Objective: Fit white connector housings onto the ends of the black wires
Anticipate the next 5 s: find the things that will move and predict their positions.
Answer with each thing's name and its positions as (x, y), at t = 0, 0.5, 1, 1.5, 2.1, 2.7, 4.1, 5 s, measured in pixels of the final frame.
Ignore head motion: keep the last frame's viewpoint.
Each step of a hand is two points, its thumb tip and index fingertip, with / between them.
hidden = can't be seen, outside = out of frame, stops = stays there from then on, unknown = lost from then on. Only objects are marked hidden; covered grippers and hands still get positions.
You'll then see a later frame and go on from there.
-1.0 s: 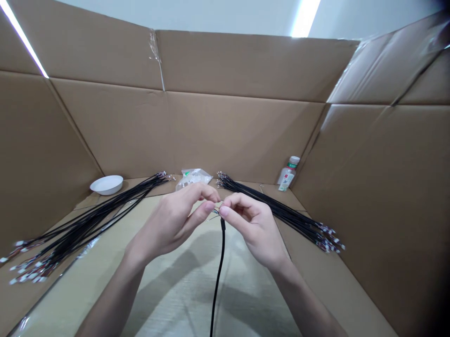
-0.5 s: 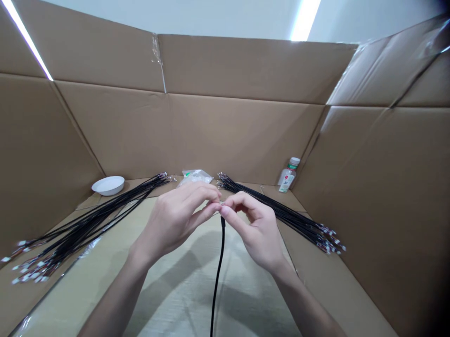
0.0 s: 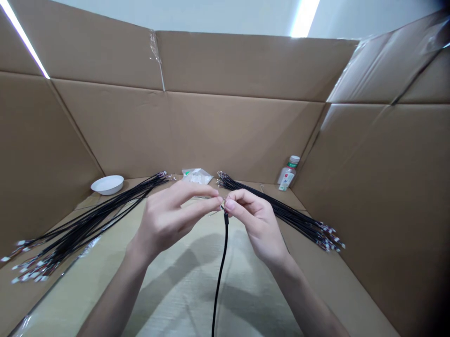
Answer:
black cable: (221, 270) (224, 272) (225, 271) (225, 269) (229, 270) (228, 270) (227, 270) (231, 271)
white connector housing: (220, 199) (227, 196) (227, 193) (226, 195) (226, 197) (225, 202) (225, 198) (227, 197)
left hand: (210, 205)/(220, 206) (220, 206)/(225, 204) (224, 202)/(232, 200) (223, 203)/(232, 203) (224, 203)/(226, 209) (220, 201)/(221, 202) (227, 194)/(212, 183) (229, 195)/(221, 195)
right hand: (225, 200)/(226, 209) (231, 198)/(236, 209) (232, 197)/(238, 210) (231, 199)/(238, 212) (234, 199)/(239, 213) (226, 203)/(231, 214) (229, 201)/(236, 215) (230, 200)/(233, 211)

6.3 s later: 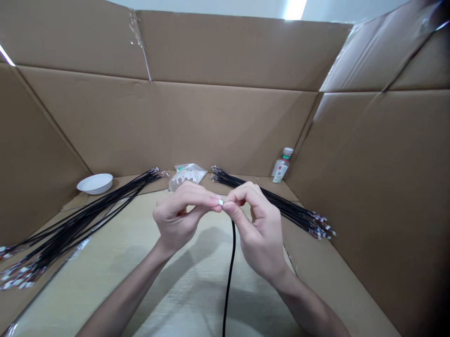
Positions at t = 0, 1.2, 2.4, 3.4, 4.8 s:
black cable: (231, 270) (222, 264) (233, 265) (230, 264) (229, 263)
white connector housing: (221, 202) (210, 188) (217, 196) (214, 193) (214, 194)
left hand: (219, 200)/(220, 206) (213, 180)/(209, 183) (209, 197)/(221, 197) (209, 198)/(217, 196) (215, 186)/(201, 183)
right hand: (224, 198)/(226, 214) (220, 193)/(222, 203) (221, 193)/(230, 211) (218, 200)/(224, 211) (224, 199)/(217, 199)

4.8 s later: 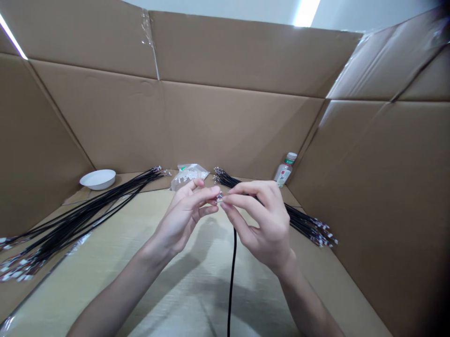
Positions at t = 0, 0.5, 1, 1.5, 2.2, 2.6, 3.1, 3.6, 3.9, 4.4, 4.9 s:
black cable: (233, 268) (231, 268) (233, 269) (233, 270) (236, 269) (244, 269) (243, 271) (240, 270) (237, 269) (229, 267) (228, 265)
white connector housing: (219, 196) (220, 197) (223, 198) (222, 199) (219, 191) (222, 190) (218, 198) (215, 202) (216, 194) (220, 185) (223, 183)
left hand: (220, 188)/(206, 184) (223, 189)/(209, 183) (225, 192)/(212, 183) (224, 194)/(211, 184) (218, 186)/(209, 181) (218, 199)/(225, 199) (225, 203)/(224, 191) (223, 210)/(219, 179) (220, 197)/(217, 183) (216, 188)/(215, 182) (212, 199)/(216, 201)
right hand: (229, 202)/(223, 201) (231, 198)/(224, 198) (234, 196)/(234, 202) (227, 203)/(236, 197) (223, 211)/(226, 204) (225, 211)/(226, 200) (223, 218)/(224, 210) (225, 199)/(229, 205) (229, 189)/(230, 195) (221, 195)/(223, 200) (225, 189)/(225, 200)

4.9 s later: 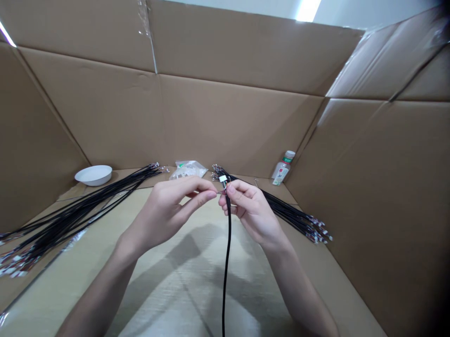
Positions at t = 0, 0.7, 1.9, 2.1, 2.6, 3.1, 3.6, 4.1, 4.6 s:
black cable: (227, 260) (224, 260) (230, 264) (231, 265) (229, 267) (231, 267) (236, 269) stops
white connector housing: (223, 179) (220, 176) (217, 187) (219, 190) (216, 192) (214, 194) (214, 200) (222, 198) (222, 199)
left hand: (212, 195)/(216, 198) (207, 181)/(205, 187) (218, 184)/(217, 191) (216, 192)/(221, 187) (208, 197)/(218, 194) (209, 193)/(215, 187) (217, 196)/(207, 211) (226, 192)/(216, 209) (226, 192)/(219, 206)
right hand: (225, 185)/(224, 196) (226, 182)/(220, 193) (222, 191)/(224, 205) (222, 192)/(227, 207) (218, 195)/(220, 208) (220, 199)/(221, 206) (218, 206)/(221, 215) (224, 203)/(226, 213) (225, 202)/(227, 212)

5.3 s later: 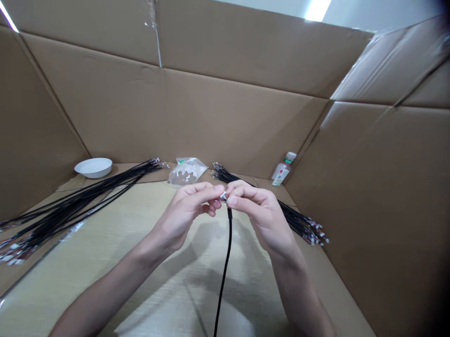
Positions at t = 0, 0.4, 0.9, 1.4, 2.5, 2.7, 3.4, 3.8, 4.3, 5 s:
white connector housing: (223, 195) (224, 194) (227, 197) (228, 198) (230, 194) (230, 194) (222, 188) (225, 189) (212, 177) (218, 184)
left hand: (227, 187)/(218, 204) (226, 187)/(221, 203) (223, 188)/(220, 209) (222, 192)/(220, 211) (229, 193)/(230, 202) (230, 193)/(230, 204) (223, 182)/(225, 189) (226, 187)/(227, 199) (214, 173)/(215, 185) (218, 177)/(220, 189)
right hand: (227, 199)/(231, 210) (227, 200)/(231, 207) (228, 199)/(231, 210) (231, 203)/(236, 213) (230, 199)/(231, 208) (232, 197)/(232, 208) (229, 196)/(227, 199) (230, 200)/(224, 202) (227, 191)/(228, 188) (226, 195)/(224, 198)

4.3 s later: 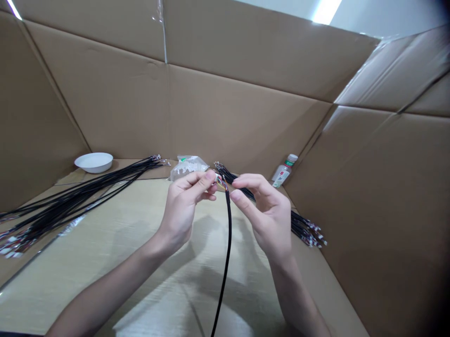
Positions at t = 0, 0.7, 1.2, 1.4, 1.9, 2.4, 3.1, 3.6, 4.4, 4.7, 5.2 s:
black cable: (227, 260) (229, 262) (232, 264) (232, 264) (228, 264) (232, 264) (239, 267) (243, 268) (248, 268) (253, 246) (365, 157)
white connector housing: (217, 177) (223, 184) hidden hidden hidden (220, 188) (218, 197) (226, 199) (232, 199) stops
left hand: (220, 172)/(219, 184) (224, 177)/(224, 189) (223, 191)/(234, 187) (222, 194)/(228, 195) (217, 186)/(218, 190) (217, 186)/(221, 177) (224, 192)/(212, 176) (228, 194)/(220, 186) (232, 197)/(234, 194) (270, 136)/(268, 146) unknown
right hand: (232, 191)/(233, 189) (231, 195)/(228, 198) (231, 195)/(230, 204) (228, 198)/(227, 206) (230, 196)/(229, 199) (232, 196)/(231, 201) (226, 206)/(226, 213) (231, 205)/(234, 212) (234, 201)/(238, 211) (275, 139)/(272, 150) unknown

